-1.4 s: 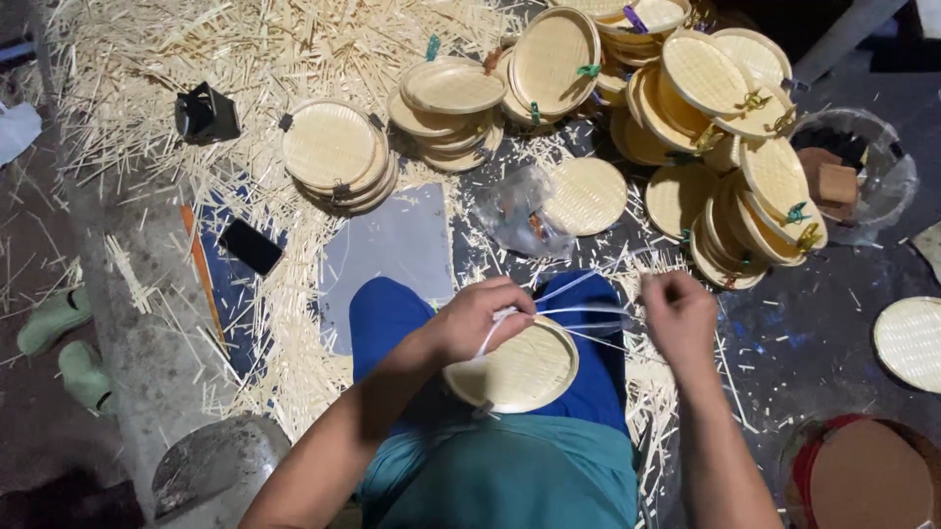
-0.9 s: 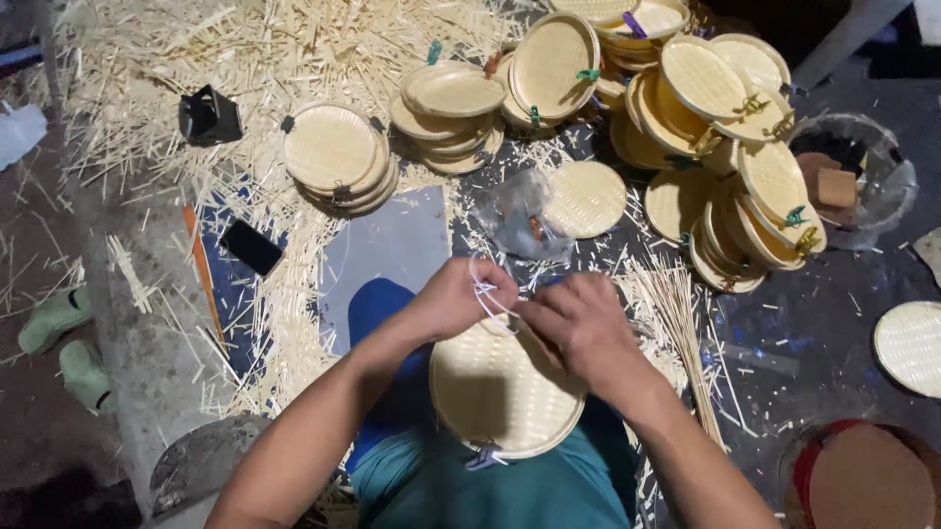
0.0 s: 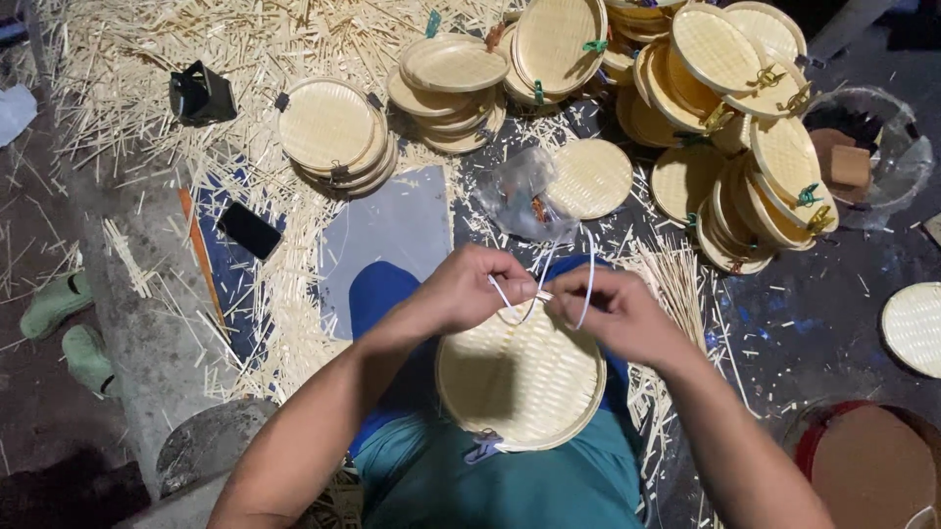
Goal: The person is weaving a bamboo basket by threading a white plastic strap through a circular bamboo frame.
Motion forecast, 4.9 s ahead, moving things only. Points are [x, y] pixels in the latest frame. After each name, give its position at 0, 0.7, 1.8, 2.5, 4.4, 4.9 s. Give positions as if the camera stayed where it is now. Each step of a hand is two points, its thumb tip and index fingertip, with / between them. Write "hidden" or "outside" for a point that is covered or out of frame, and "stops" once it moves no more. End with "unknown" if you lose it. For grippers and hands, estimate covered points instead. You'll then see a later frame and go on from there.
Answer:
white plastic strap: [547, 291] [533, 293] [506, 308] [499, 340] [663, 272] [678, 266]
left hand: [531, 290]/[528, 294] [527, 290]/[524, 291] [528, 288]/[532, 288] [524, 284]/[526, 283] [545, 304]/[546, 290] [549, 311]/[550, 297]
right hand: [561, 306]/[548, 298] [578, 322]/[562, 289] [532, 337]/[528, 314] [508, 420]/[512, 438] unknown

